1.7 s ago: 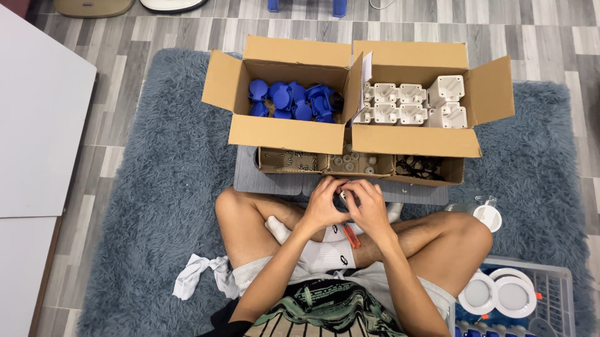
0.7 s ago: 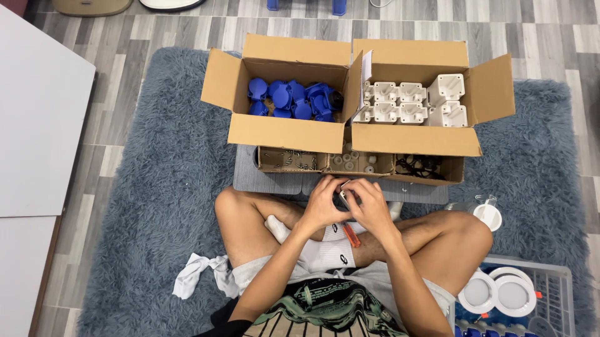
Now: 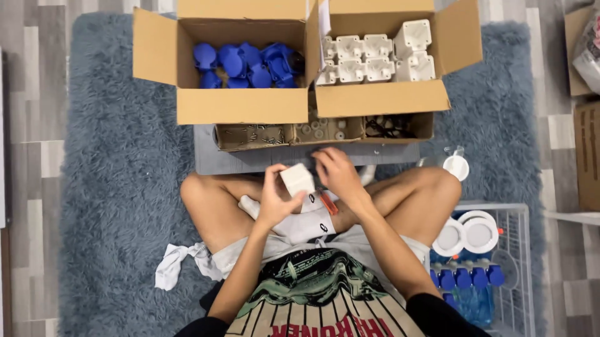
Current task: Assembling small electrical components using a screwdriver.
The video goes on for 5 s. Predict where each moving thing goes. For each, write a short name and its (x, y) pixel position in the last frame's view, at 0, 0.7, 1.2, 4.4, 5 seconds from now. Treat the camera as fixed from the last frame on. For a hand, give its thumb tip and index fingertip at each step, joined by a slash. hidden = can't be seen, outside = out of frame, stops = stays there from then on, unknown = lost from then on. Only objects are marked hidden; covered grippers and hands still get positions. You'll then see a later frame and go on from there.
white square plastic socket housing: (297, 180) (308, 195) (308, 198) (395, 39) (395, 39)
white socket with blue cap: hidden hidden hidden (512, 264) (322, 185)
left hand: (310, 196)/(291, 169) (310, 207)/(306, 182) (311, 218)/(301, 181) (321, 203)/(320, 197) (323, 203)/(311, 170)
right hand: (320, 158)/(315, 157) (321, 206)/(316, 178) (320, 215)/(310, 192) (553, 268)/(547, 250) (330, 176)/(316, 169)

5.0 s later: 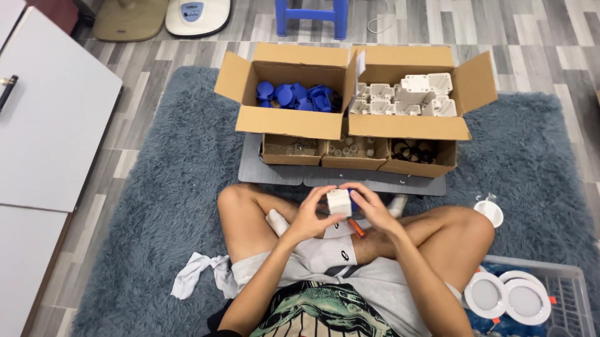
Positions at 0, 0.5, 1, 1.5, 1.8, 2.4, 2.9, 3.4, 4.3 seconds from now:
white socket with blue cap: (343, 202) (333, 195) (320, 179) (322, 177) (325, 179) (335, 181) stops
left hand: (342, 218)/(335, 188) (332, 206)/(329, 185) (321, 191)/(315, 173) (322, 185)/(322, 168) (320, 178)/(326, 169) (341, 177)/(331, 173) (337, 179)/(331, 174) (332, 181)/(335, 173) (336, 177)/(333, 174)
right hand: (351, 194)/(340, 188) (337, 210)/(343, 183) (350, 189)/(351, 179) (348, 188)/(352, 176) (358, 183)/(361, 174) (332, 191)/(338, 169) stops

